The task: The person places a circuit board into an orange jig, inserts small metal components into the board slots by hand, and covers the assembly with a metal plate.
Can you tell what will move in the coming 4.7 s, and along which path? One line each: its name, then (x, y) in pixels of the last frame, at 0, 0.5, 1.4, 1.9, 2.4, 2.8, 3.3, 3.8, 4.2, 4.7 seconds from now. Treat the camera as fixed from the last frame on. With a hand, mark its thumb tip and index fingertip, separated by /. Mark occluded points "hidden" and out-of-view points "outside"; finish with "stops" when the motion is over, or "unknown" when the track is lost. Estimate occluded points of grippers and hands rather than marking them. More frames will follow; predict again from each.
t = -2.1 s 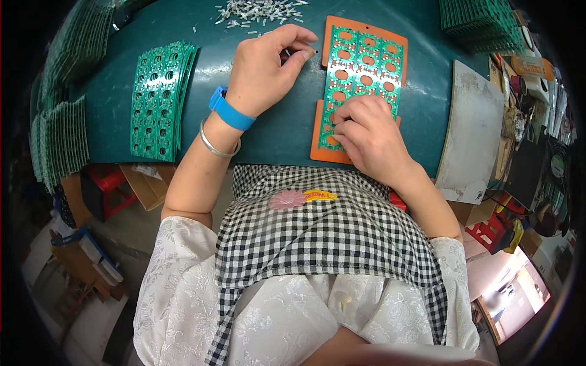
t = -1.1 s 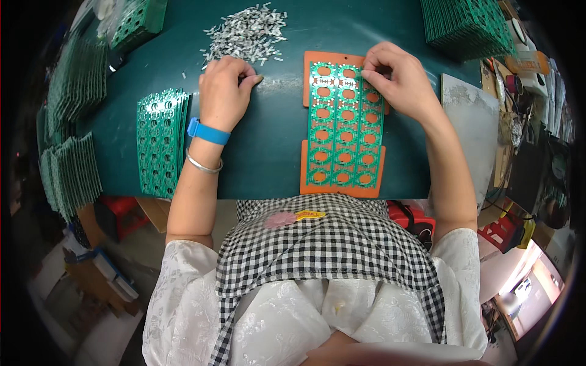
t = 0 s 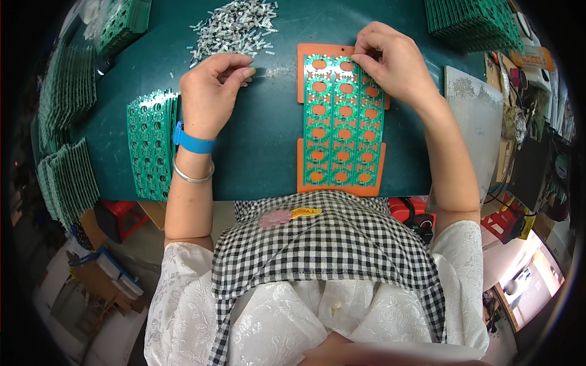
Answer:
left hand: (250, 69)/(248, 60) (269, 74)/(267, 69) (295, 79)/(293, 71) (298, 76)/(296, 69) (318, 84)/(323, 77) (272, 51)/(265, 45) (276, 60)/(279, 50) (295, 72)/(305, 71) (311, 78)/(325, 83) (330, 93)/(340, 93)
right hand: (360, 56)/(364, 53) (353, 55)/(359, 52) (357, 53)/(361, 50) (351, 57)/(354, 51) (338, 96)/(342, 90) (360, 73)/(367, 70) (358, 73)/(362, 70) (351, 79)/(354, 71) (334, 97)/(337, 86) (349, 97)/(353, 91)

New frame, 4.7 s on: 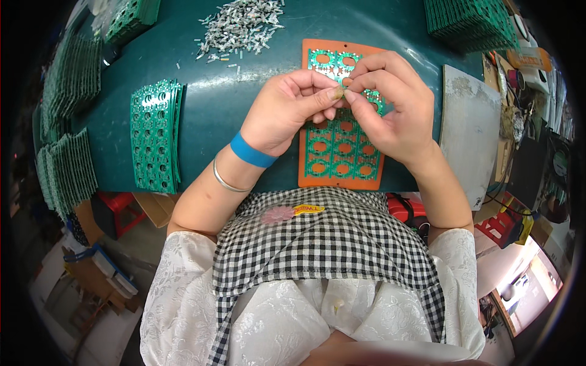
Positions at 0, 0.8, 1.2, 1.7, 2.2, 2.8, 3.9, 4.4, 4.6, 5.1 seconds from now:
left hand: (336, 90)/(345, 90) (293, 64)/(309, 59) (290, 62)/(308, 55) unknown
right hand: (355, 94)/(359, 88) (363, 97)/(367, 92) (357, 97)/(360, 88) (358, 95)/(362, 89) (339, 102)/(344, 90) (370, 100)/(376, 97) (362, 116)/(368, 112) (355, 122)/(355, 107) (344, 115)/(346, 99) (363, 125)/(372, 124)

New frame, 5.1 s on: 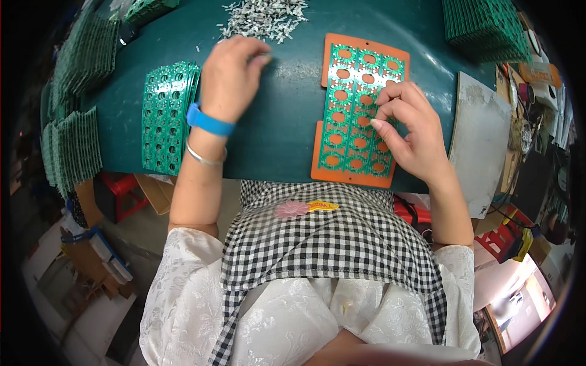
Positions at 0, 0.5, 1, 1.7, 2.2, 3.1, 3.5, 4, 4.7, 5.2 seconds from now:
left hand: (270, 59)/(269, 54) (260, 55)/(252, 54) (269, 53)/(272, 47) (352, 108)/(353, 89) (281, 38)/(272, 33) (287, 48)/(282, 40) (301, 55)/(303, 50) (342, 63)/(348, 60) (358, 71)/(362, 65) (359, 75)/(354, 67)
right hand: (378, 122)/(388, 121) (373, 134)/(380, 133) (367, 137)/(372, 131) (368, 117)/(376, 112) (376, 146)/(381, 145) (369, 157)/(374, 156) (367, 157)/(371, 155) (376, 99)/(383, 89) (367, 92)/(375, 85) (381, 89)/(389, 83)

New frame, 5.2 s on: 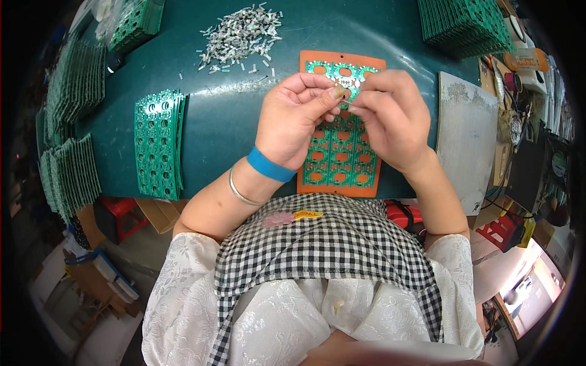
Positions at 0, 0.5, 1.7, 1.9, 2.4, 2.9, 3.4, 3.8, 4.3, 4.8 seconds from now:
left hand: (337, 90)/(333, 82) (335, 99)/(332, 87) (344, 102)/(347, 95) (350, 110)/(354, 102) (338, 108)/(343, 100) (342, 112)/(343, 101) (346, 113)/(348, 106) (279, 65)/(269, 64) (279, 67)/(272, 67) (279, 65)/(274, 61)
right hand: (359, 102)/(366, 96) (379, 65)/(385, 65) (361, 114)/(366, 101) (369, 113)/(374, 104) (381, 86)/(387, 83) (374, 90)/(379, 83) (358, 124)/(363, 117) (383, 105)/(386, 102) stops

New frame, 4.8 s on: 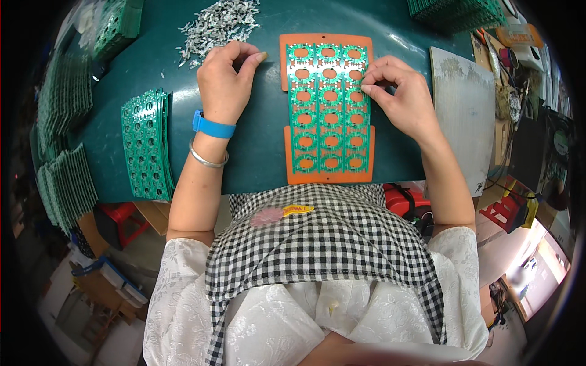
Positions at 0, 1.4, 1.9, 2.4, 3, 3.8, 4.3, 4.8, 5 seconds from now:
left hand: (259, 54)/(253, 51) (301, 80)/(304, 61) (333, 131)/(338, 101) (248, 62)/(239, 62) (260, 60)/(250, 62) (329, 129)/(329, 110) (239, 57)/(232, 55) (236, 55)/(231, 50) (238, 60)/(233, 53)
right hand: (368, 87)/(370, 83) (359, 93)/(362, 84) (350, 131)/(351, 122) (368, 105)/(373, 101) (365, 108)/(371, 102) (344, 130)/(347, 121) (371, 124)/(376, 120) (368, 130)/(373, 126) (365, 130)/(370, 126)

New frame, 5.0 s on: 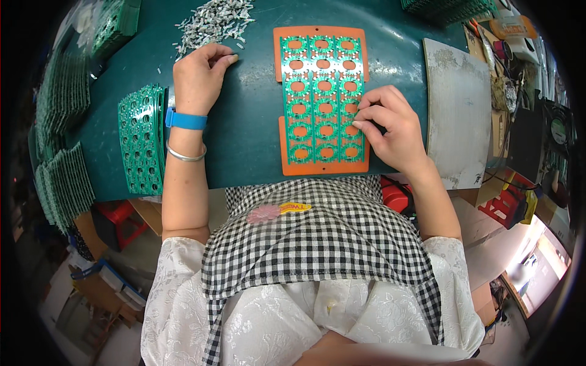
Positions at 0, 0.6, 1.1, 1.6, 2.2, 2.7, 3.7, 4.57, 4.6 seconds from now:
gray metal plate: (457, 112) (457, 112) (457, 112) (457, 112) (457, 112) (457, 112) (406, 105) (324, 88) (324, 88)
left hand: (233, 55)/(229, 49) (303, 84)/(307, 76) (323, 114)/(331, 112) (233, 58)/(231, 57) (235, 60)/(232, 59) (235, 62)/(230, 54) (297, 65)/(296, 42) (279, 87)/(254, 58) (279, 88)/(255, 59)
right hand: (361, 122)/(366, 117) (343, 108)/(346, 96) (342, 115)/(347, 112) (369, 143)/(374, 141) (365, 141)/(370, 139) (397, 128)/(402, 118) (464, 129)/(464, 112) (387, 102)/(394, 78) (386, 102)/(393, 79)

